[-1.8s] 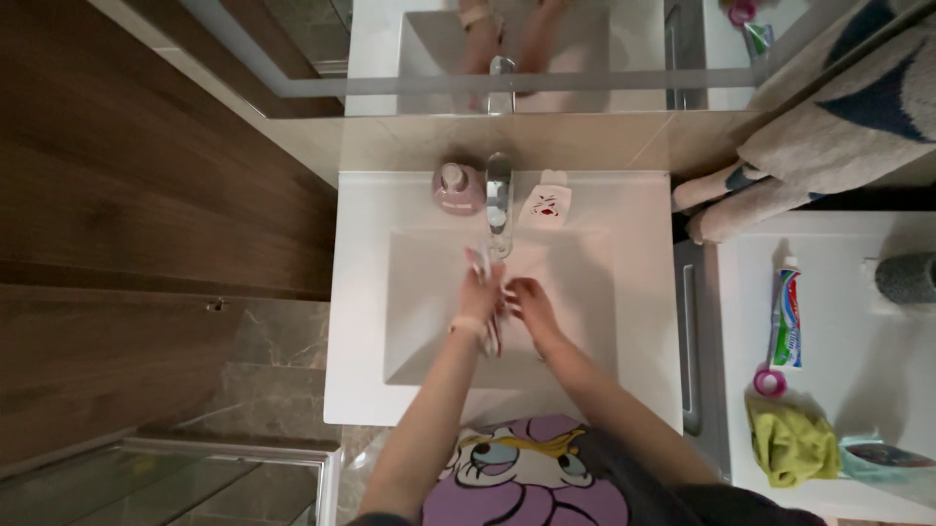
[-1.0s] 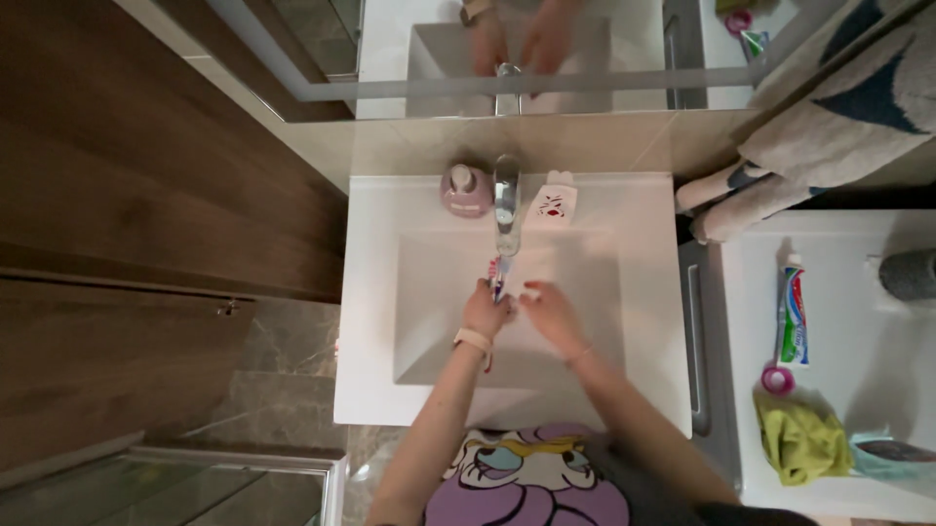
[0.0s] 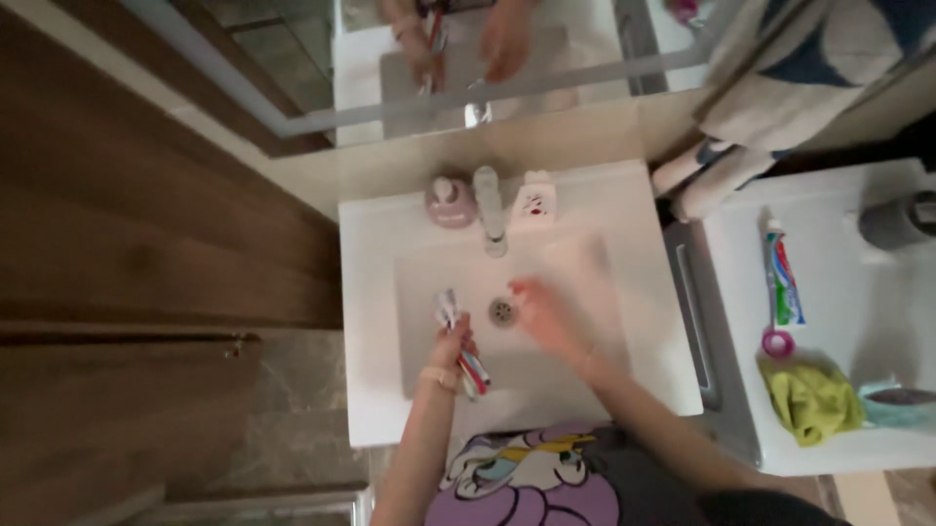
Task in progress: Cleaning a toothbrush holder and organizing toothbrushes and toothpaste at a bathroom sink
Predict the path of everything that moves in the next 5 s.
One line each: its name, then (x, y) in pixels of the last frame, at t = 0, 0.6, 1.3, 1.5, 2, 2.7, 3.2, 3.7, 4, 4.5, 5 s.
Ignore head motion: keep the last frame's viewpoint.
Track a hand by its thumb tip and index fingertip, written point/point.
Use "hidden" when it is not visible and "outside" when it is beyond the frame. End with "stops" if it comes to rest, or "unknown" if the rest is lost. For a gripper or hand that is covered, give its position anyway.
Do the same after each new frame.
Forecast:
bunch of toothbrushes: (462, 343) (496, 310) (521, 307) (521, 314) (518, 339) (503, 332) (486, 342) (517, 300) (627, 206) (695, 165) (726, 152)
blue, gray and white patterned towel: (782, 80) (782, 80) (782, 80) (782, 80) (782, 80) (782, 80) (782, 80) (785, 73) (759, 114) (811, 67) (897, 111)
left hand: (469, 314)/(468, 329) (519, 299)/(505, 294) (505, 334)/(494, 317) (481, 345)/(471, 327) (467, 340)/(461, 332) (490, 349)/(483, 340) (495, 326)/(492, 337) (546, 290)/(535, 303) (660, 187)/(657, 199) (741, 156)/(734, 174) (738, 108)/(734, 143)
right hand: (507, 315)/(508, 298) (499, 354)/(507, 332) (527, 334)/(535, 314) (537, 339)/(542, 316) (543, 348)/(542, 339) (523, 350)/(530, 342) (506, 393)/(505, 343) (675, 199)/(723, 182) (741, 204)/(732, 214) (762, 181)/(721, 191) (693, 227)/(719, 194)

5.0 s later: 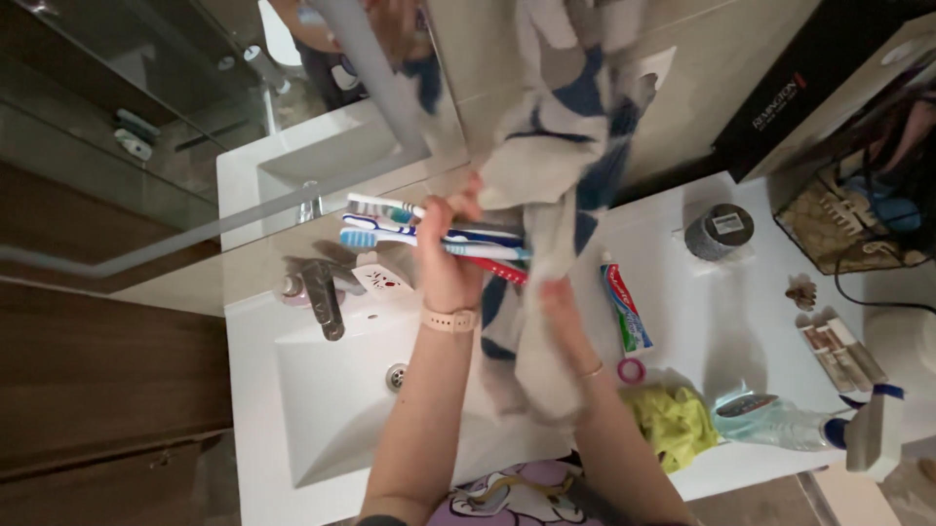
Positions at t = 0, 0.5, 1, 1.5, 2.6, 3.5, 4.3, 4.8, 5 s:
bunch of toothbrushes: (436, 237) (449, 237) (449, 230) (438, 253) (417, 289) (502, 355) (490, 365) (397, 389) (383, 395)
gray textured toothbrush cup: (718, 232) (718, 232) (718, 232) (718, 232) (718, 232) (702, 255) (527, 332) (418, 348) (413, 357)
white paper towel: (705, 257) (705, 257) (705, 257) (705, 257) (705, 257) (704, 198) (507, 305) (348, 386) (334, 394)
blue, gray and white patterned towel: (556, 183) (538, 162) (549, 154) (517, 146) (499, 153) (529, 133) stops
left hand: (429, 202)/(445, 226) (478, 218)/(479, 180) (490, 202)/(494, 223) (446, 214)/(458, 256) (406, 256)/(418, 255) (512, 315)/(522, 309) (471, 312)/(495, 316) (386, 332)/(408, 322) (378, 347)/(404, 320)
right hand: (504, 283)/(529, 246) (483, 291)/(484, 245) (530, 239)/(528, 255) (531, 238)/(519, 252) (549, 253)/(562, 233) (727, 258)/(730, 246) (526, 374)/(563, 281) (424, 416)/(404, 359) (428, 411)/(419, 321)

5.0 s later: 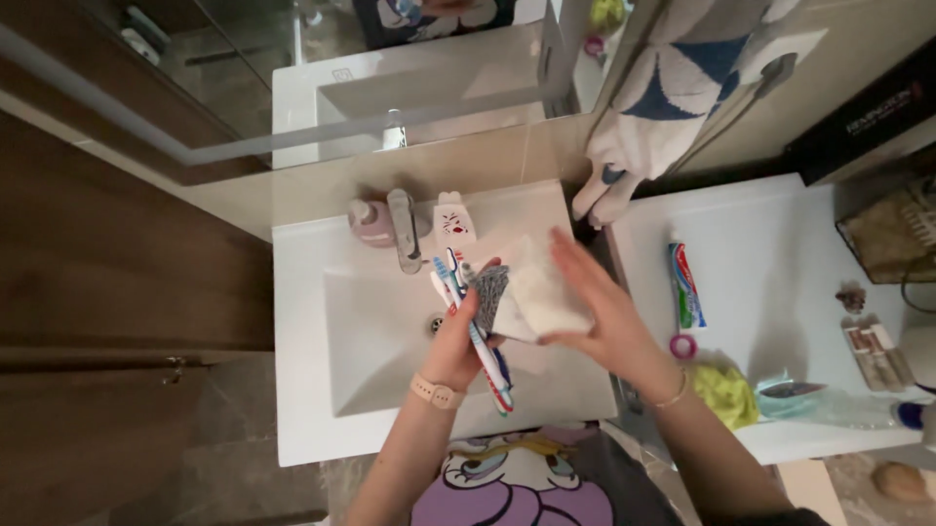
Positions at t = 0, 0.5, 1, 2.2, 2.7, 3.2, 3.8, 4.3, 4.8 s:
bunch of toothbrushes: (472, 329) (452, 331) (420, 326) (432, 333) (433, 330) (429, 325) (423, 333) (420, 325) (401, 319)
gray textured toothbrush cup: (500, 298) (493, 312) (465, 305) (482, 320) (461, 295) (454, 289) (462, 303) (439, 283) (440, 291)
white paper towel: (541, 292) (529, 295) (554, 294) (510, 340) (484, 323) (522, 285) (491, 245) (484, 270) (517, 274)
left hand: (480, 280)/(496, 260) (460, 288)/(478, 260) (428, 280)/(441, 265) (446, 297)/(454, 269) (419, 267)/(448, 272) (420, 268)/(431, 283) (421, 295)/(424, 264) (403, 281)/(421, 282) (415, 283)/(414, 287)
right hand: (540, 344)/(551, 254) (510, 321)/(508, 326) (568, 296)/(561, 280) (511, 357)/(500, 330) (516, 346)/(476, 348) (530, 296)/(524, 278) (513, 263)/(508, 246) (526, 308)/(510, 291) (541, 296)/(533, 264)

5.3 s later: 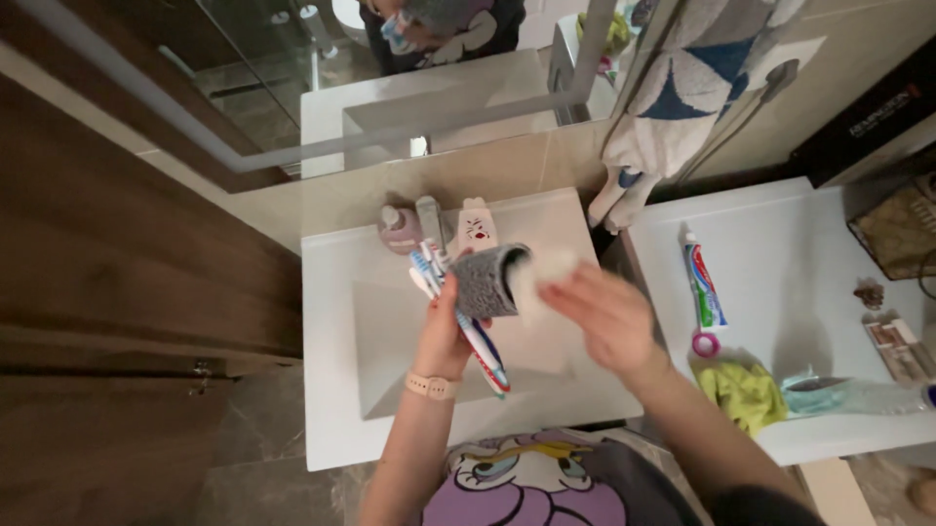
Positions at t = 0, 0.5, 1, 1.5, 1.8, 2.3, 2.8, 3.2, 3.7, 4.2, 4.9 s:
bunch of toothbrushes: (459, 316) (468, 299) (494, 306) (553, 297) (578, 289) (614, 298) (633, 291) (685, 219) (721, 243) (711, 252) (716, 239)
gray textured toothbrush cup: (490, 282) (493, 254) (544, 286) (610, 274) (641, 278) (669, 273) (753, 255) (756, 248) (774, 242) stops
white paper towel: (543, 279) (537, 282) (559, 249) (645, 274) (705, 285) (769, 297) (837, 300) stops
white and dark toothbrush: hidden hidden hidden hidden hidden hidden hidden hidden hidden (745, 231) (786, 219)
left hand: (452, 264)/(471, 278) (449, 253)/(459, 258) (523, 277)/(513, 258) (569, 264)/(569, 244) (604, 270)/(602, 250) (622, 244)/(640, 261) (649, 253)/(654, 256) (703, 189)/(700, 198) (763, 234)/(755, 230) (743, 233)/(739, 226) (729, 252)/(717, 254)
right hand: (567, 318)/(534, 302) (539, 299)/(545, 266) (567, 276)/(540, 265) (622, 316)/(608, 307) (633, 332)/(632, 317) (751, 319)/(793, 302) (701, 283)/(767, 252) (706, 264)/(771, 249) (736, 268)/(743, 260) (753, 243)/(763, 236) (789, 260)/(790, 252)

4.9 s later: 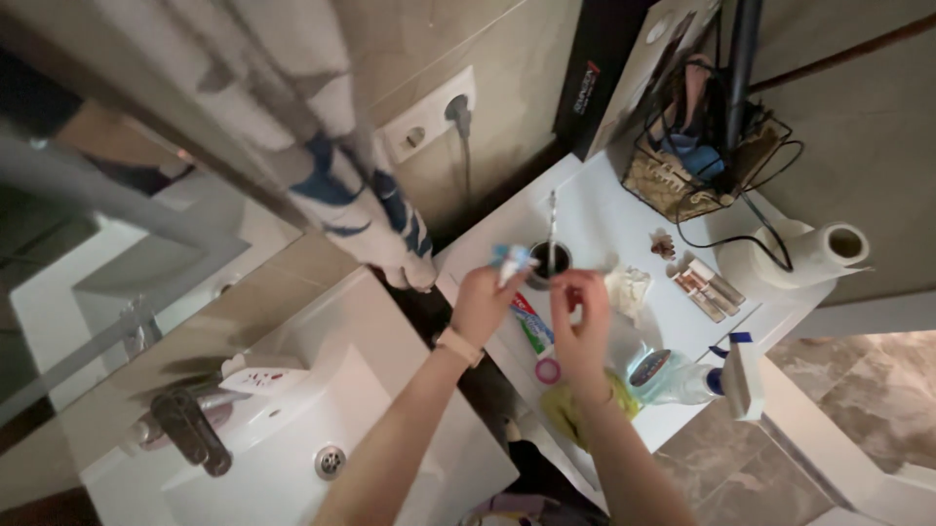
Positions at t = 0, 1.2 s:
bunch of toothbrushes: (505, 273) (453, 337)
left hand: (521, 282)/(512, 287) (467, 302)/(473, 293)
right hand: (560, 287)/(556, 280) (562, 270)/(570, 262)

